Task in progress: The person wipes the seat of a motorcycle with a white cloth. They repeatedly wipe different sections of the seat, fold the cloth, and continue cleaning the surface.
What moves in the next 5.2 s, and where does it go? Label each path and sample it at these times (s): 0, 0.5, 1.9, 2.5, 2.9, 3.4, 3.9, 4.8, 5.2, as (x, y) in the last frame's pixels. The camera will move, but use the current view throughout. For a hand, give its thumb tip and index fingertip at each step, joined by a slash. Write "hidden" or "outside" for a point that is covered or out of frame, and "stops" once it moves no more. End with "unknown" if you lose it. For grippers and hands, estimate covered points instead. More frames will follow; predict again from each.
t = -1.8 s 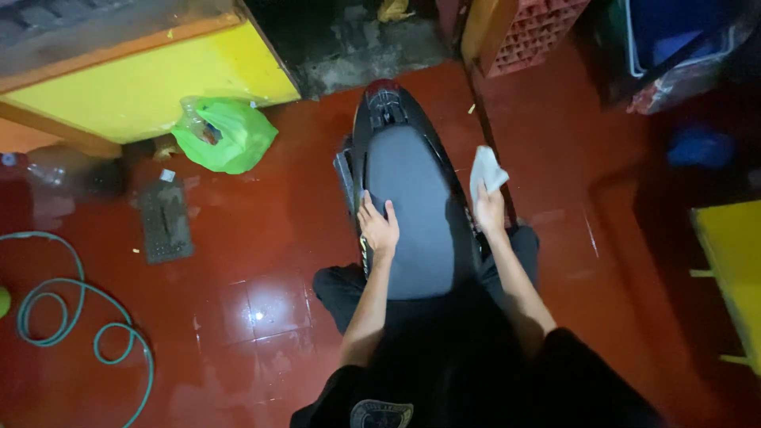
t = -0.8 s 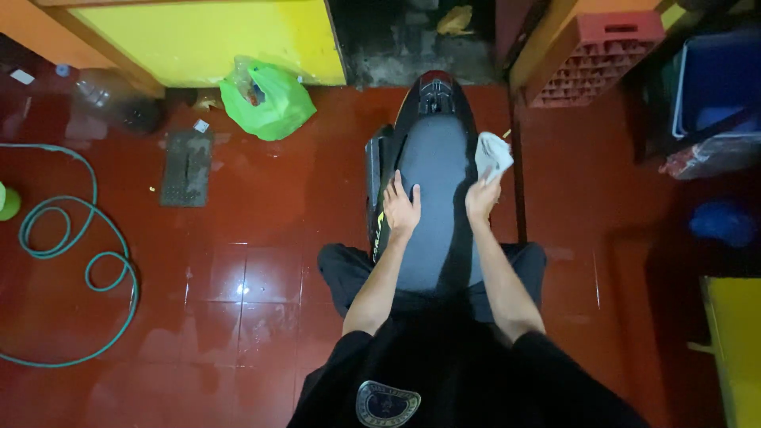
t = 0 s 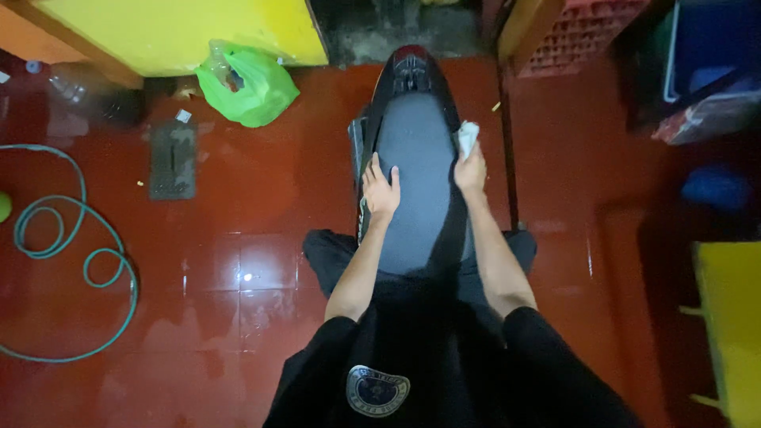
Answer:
white cloth: (467, 139) (462, 157) (460, 154) (458, 152) (460, 154) (460, 153) (460, 152) (452, 175) (451, 131)
right hand: (460, 153)/(474, 139) (455, 167)/(466, 150) (454, 163)/(463, 149) (453, 162)/(462, 149) (454, 162)/(462, 151) (454, 161)/(463, 149) (453, 159)/(462, 147) (449, 196)/(456, 168) (442, 147)/(451, 126)

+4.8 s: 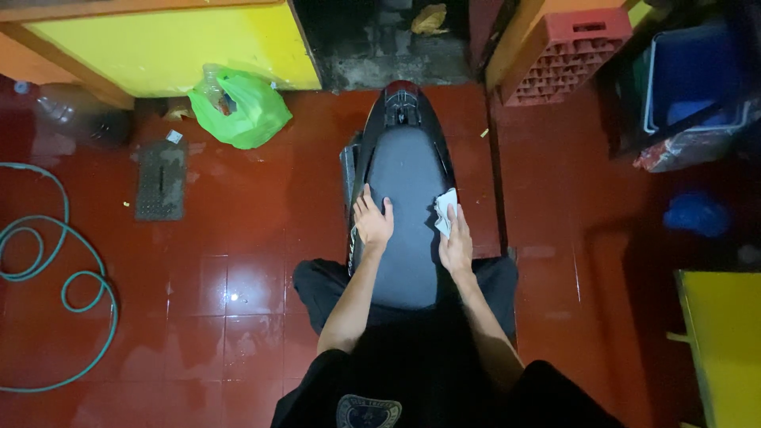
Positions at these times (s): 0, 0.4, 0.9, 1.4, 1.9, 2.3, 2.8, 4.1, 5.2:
white cloth: (446, 210) (446, 169) (438, 203) (444, 187) (436, 224) (417, 216) (365, 159) (382, 163) (400, 182)
left hand: (388, 199)/(366, 184) (389, 199)/(368, 184) (389, 199)/(368, 183) (389, 197)/(368, 182) (388, 195)/(368, 179) (393, 200)/(397, 191) (379, 177)/(366, 154) (379, 186)/(372, 152) (411, 204)/(411, 171)
right hand: (443, 230)/(450, 204) (437, 184)/(446, 164) (438, 226)/(438, 196) (445, 202)/(453, 174) (431, 242)/(424, 211) (416, 206)/(419, 197) (436, 207)/(453, 184) (436, 212)/(450, 190) (430, 220)/(442, 197)

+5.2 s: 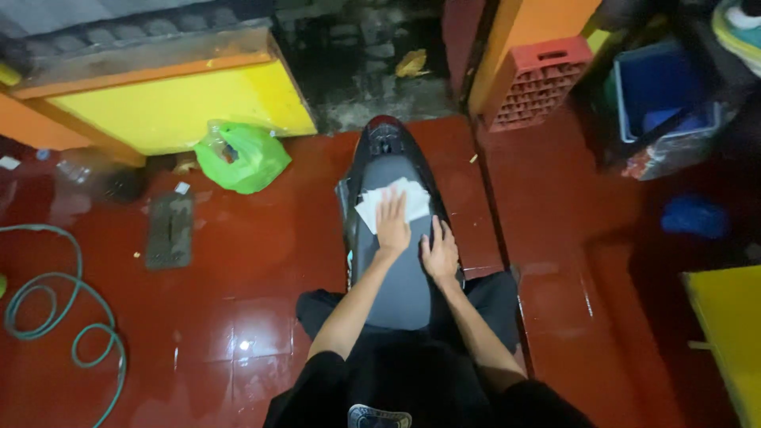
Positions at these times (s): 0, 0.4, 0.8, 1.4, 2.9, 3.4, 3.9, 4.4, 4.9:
white cloth: (394, 203) (402, 253) (417, 235) (398, 186) (431, 221) (453, 216) (405, 230) (425, 228) (384, 244)
left hand: (405, 224)/(403, 193) (402, 242)/(402, 245) (407, 232)/(389, 205) (388, 225)/(370, 208) (385, 225)/(363, 209) (385, 224)/(366, 210) (382, 242)/(367, 210) (386, 223)/(370, 208) (383, 236)/(372, 226)
right hand: (424, 238)/(434, 215) (419, 258)/(423, 243) (407, 238)/(416, 235) (408, 209)/(395, 179) (427, 238)/(435, 222) (450, 231)/(456, 214) (402, 255)/(395, 222) (426, 223)/(431, 219) (390, 235)/(390, 236)

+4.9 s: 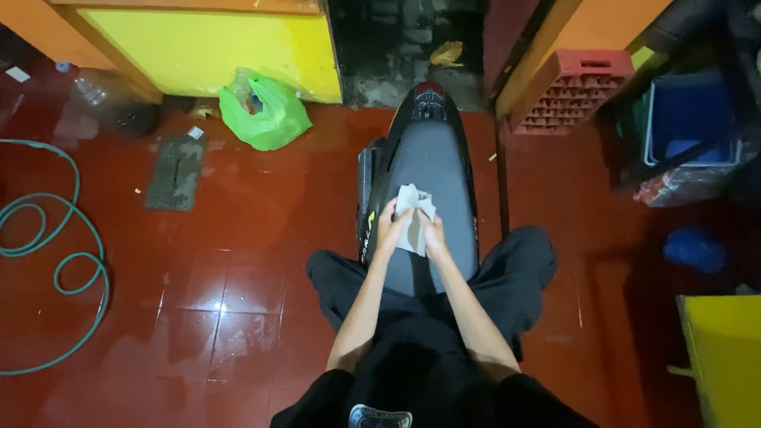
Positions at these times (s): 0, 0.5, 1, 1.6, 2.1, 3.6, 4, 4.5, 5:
white cloth: (413, 216) (422, 216) (414, 212) (414, 208) (413, 208) (439, 187) stops
left hand: (414, 209)/(402, 197) (404, 211)/(399, 205) (400, 209)/(397, 203) (399, 205)/(400, 199) (397, 205)/(398, 200) (405, 196)/(396, 187) stops
right hand: (419, 208)/(418, 209) (426, 206)/(430, 212) (416, 209)/(417, 210) (414, 220)/(421, 212) (414, 220)/(419, 209) (438, 210)/(438, 179) stops

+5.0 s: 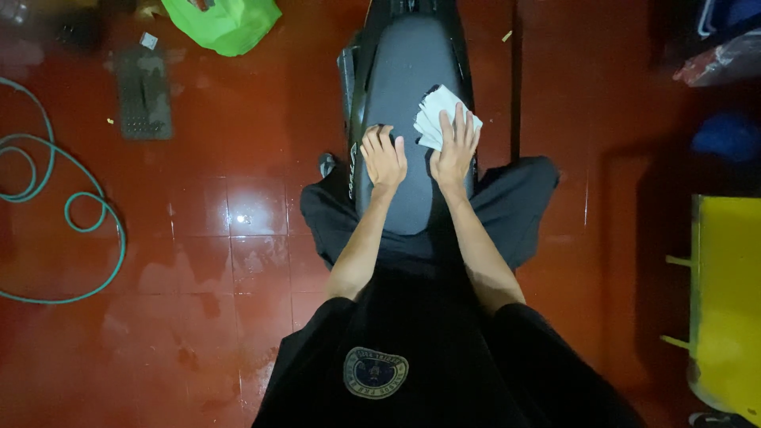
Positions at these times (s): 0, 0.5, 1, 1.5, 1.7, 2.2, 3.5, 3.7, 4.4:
white cloth: (445, 118) (444, 115) (445, 116) (449, 123) (448, 117) (453, 122) (461, 121) (460, 122) (453, 86)
left hand: (401, 135)/(391, 125) (399, 134)/(390, 124) (401, 135)/(391, 124) (401, 143)/(393, 133) (399, 148)/(392, 138) (406, 151)/(397, 143) (408, 150)/(403, 140) stops
right hand: (447, 145)/(440, 111) (444, 143)/(439, 107) (446, 145)/(440, 109) (443, 145)/(446, 114) (434, 142)/(441, 104) (440, 129)/(445, 101) (444, 132)/(454, 104) (445, 133)/(453, 104) (449, 113)/(450, 77)

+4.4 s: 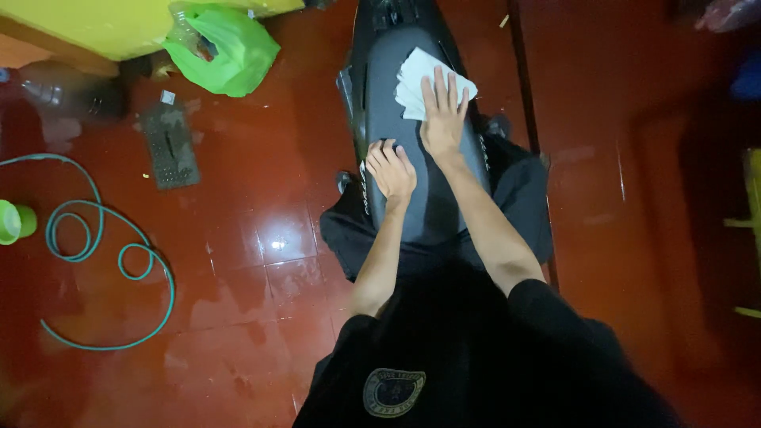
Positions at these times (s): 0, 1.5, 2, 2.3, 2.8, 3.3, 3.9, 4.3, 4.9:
white cloth: (430, 84) (434, 95) (433, 98) (434, 102) (485, 60) (429, 74) (430, 66) (432, 104) (427, 74)
left hand: (400, 149)/(393, 141) (397, 141)/(393, 135) (397, 140)/(391, 135) (394, 139)/(389, 134) (395, 137)/(391, 133) (395, 138)/(391, 133) (396, 138)/(391, 132) (395, 137)/(391, 132) (404, 140)/(394, 123)
right hand: (432, 111)/(425, 76) (433, 123)/(427, 87) (438, 127)/(427, 91) (439, 129)/(429, 94) (486, 59)/(493, 50) (430, 108)/(421, 68) (436, 77)/(437, 40) (436, 128)/(431, 90) (433, 106)/(424, 65)

